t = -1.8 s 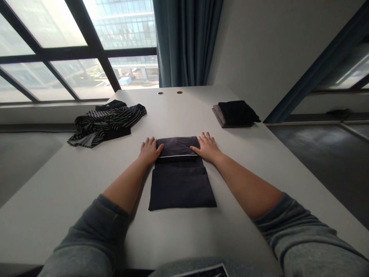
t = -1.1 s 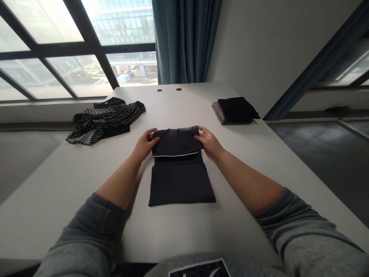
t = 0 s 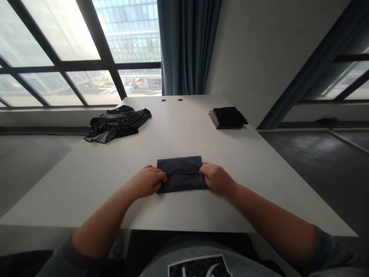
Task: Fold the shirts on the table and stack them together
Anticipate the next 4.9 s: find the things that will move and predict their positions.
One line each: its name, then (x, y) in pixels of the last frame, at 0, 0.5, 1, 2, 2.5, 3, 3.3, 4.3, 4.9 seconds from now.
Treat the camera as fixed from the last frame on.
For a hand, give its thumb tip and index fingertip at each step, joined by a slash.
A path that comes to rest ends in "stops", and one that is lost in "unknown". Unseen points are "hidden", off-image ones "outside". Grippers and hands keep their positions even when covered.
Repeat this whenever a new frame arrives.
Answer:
dark gray-purple shirt: (180, 174) (182, 173) (180, 174) (186, 158) (205, 96) (228, 113) stops
left hand: (160, 181)/(168, 183) (178, 186)/(178, 170) (161, 190)/(169, 178) (163, 179)/(166, 170) (161, 180)/(166, 171) (161, 180)/(166, 172) (161, 180)/(166, 172) (159, 173)/(164, 167) (160, 174)/(164, 167)
right hand: (204, 174)/(196, 177) (190, 185)/(189, 167) (201, 186)/(191, 175) (204, 149)/(194, 149) (220, 78)/(218, 77) (236, 117)/(235, 117) (236, 120)/(233, 124) (200, 172)/(195, 161) (200, 172)/(195, 162)

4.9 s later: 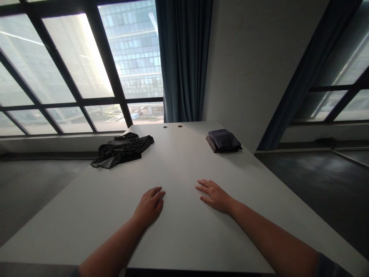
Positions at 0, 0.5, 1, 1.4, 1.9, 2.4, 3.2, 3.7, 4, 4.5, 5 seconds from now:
black white-striped button shirt: (122, 150) (122, 150) (122, 150) (125, 148) (141, 153) (155, 171) (160, 184) (180, 154) (189, 130) (174, 178) (176, 191)
left hand: (160, 200)/(165, 192) (152, 188)/(156, 182) (138, 160)/(136, 156) (136, 151)/(132, 151) (163, 164)/(163, 165) (190, 193)/(192, 190) (159, 205)/(160, 188) (107, 120)/(103, 114) (106, 72)/(105, 74) (148, 134)/(146, 130) (167, 199)/(165, 196)
right hand: (200, 198)/(195, 187) (201, 198)/(195, 188) (201, 197)/(195, 188) (202, 195)/(195, 188) (202, 195)/(195, 188) (198, 194)/(194, 177) (196, 169)/(203, 176) (232, 79)/(234, 98) outside/(253, 22) (186, 113)/(186, 108) (183, 186)/(180, 186)

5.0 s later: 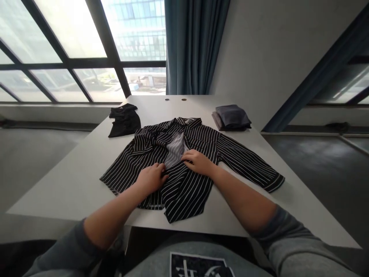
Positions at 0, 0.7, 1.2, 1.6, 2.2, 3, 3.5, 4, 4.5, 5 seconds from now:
left hand: (167, 173)/(165, 169) (160, 164)/(161, 163) (167, 161)/(167, 161) (170, 160)/(170, 159) (170, 160)/(169, 162) (171, 159)/(169, 159) (172, 157)/(168, 158) (171, 159)/(168, 159) (170, 158)/(168, 159) (172, 156)/(167, 156)
right hand: (184, 161)/(180, 161) (172, 169)/(170, 169) (171, 162)/(168, 163) (172, 159)/(169, 158) (174, 158)/(171, 158) (175, 157)/(172, 157) (174, 157)/(171, 157) (173, 160)/(171, 158) (172, 160)/(175, 159) (174, 159)/(173, 157)

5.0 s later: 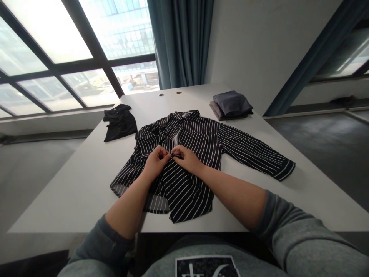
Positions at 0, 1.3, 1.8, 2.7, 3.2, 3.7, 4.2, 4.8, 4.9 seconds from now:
left hand: (171, 155)/(166, 156) (171, 161)/(169, 159) (171, 158)/(169, 157) (161, 157)/(161, 158) (166, 156)/(169, 155) (160, 150)/(161, 149) (169, 153)/(170, 153) (174, 156)/(173, 152) (173, 156)/(174, 151)

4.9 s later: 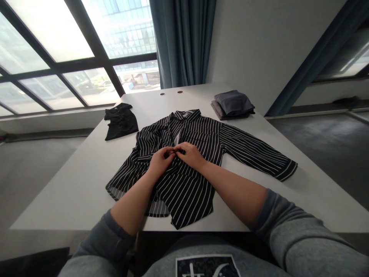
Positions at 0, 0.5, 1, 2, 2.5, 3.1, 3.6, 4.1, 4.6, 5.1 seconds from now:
left hand: (174, 155)/(175, 150) (173, 152)/(176, 151) (173, 152)/(176, 151) (174, 153)/(174, 151) (174, 153)/(175, 151) (173, 152)/(168, 153) (172, 152)/(170, 152) (174, 155)/(174, 153) stops
right hand: (177, 152)/(173, 151) (177, 151)/(175, 151) (177, 151)/(176, 151) (176, 150)/(176, 152) (176, 151)/(175, 151) (177, 153)/(172, 153) (176, 154)/(174, 154) (176, 154)/(175, 153) (176, 156)/(174, 155) (183, 147)/(179, 145)

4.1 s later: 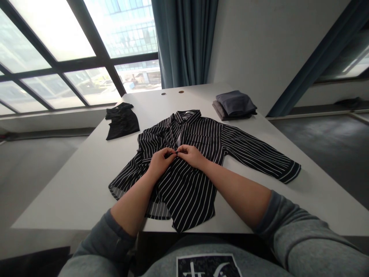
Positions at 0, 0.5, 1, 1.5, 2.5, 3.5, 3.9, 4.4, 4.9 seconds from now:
left hand: (175, 155)/(176, 154) (174, 156)/(174, 155) (174, 159)/(174, 154) (170, 159)/(169, 161) (173, 147)/(175, 146) (174, 144)/(174, 143) (174, 143)/(175, 143) (174, 146)/(174, 147) (176, 146)/(175, 147)
right hand: (177, 154)/(176, 154) (177, 156)/(175, 156) (184, 147)/(181, 146) (182, 147)/(175, 144) (177, 146)/(174, 146) (178, 143)/(175, 143) (178, 143)/(175, 143) (179, 145)/(175, 145) (180, 145)/(176, 144)

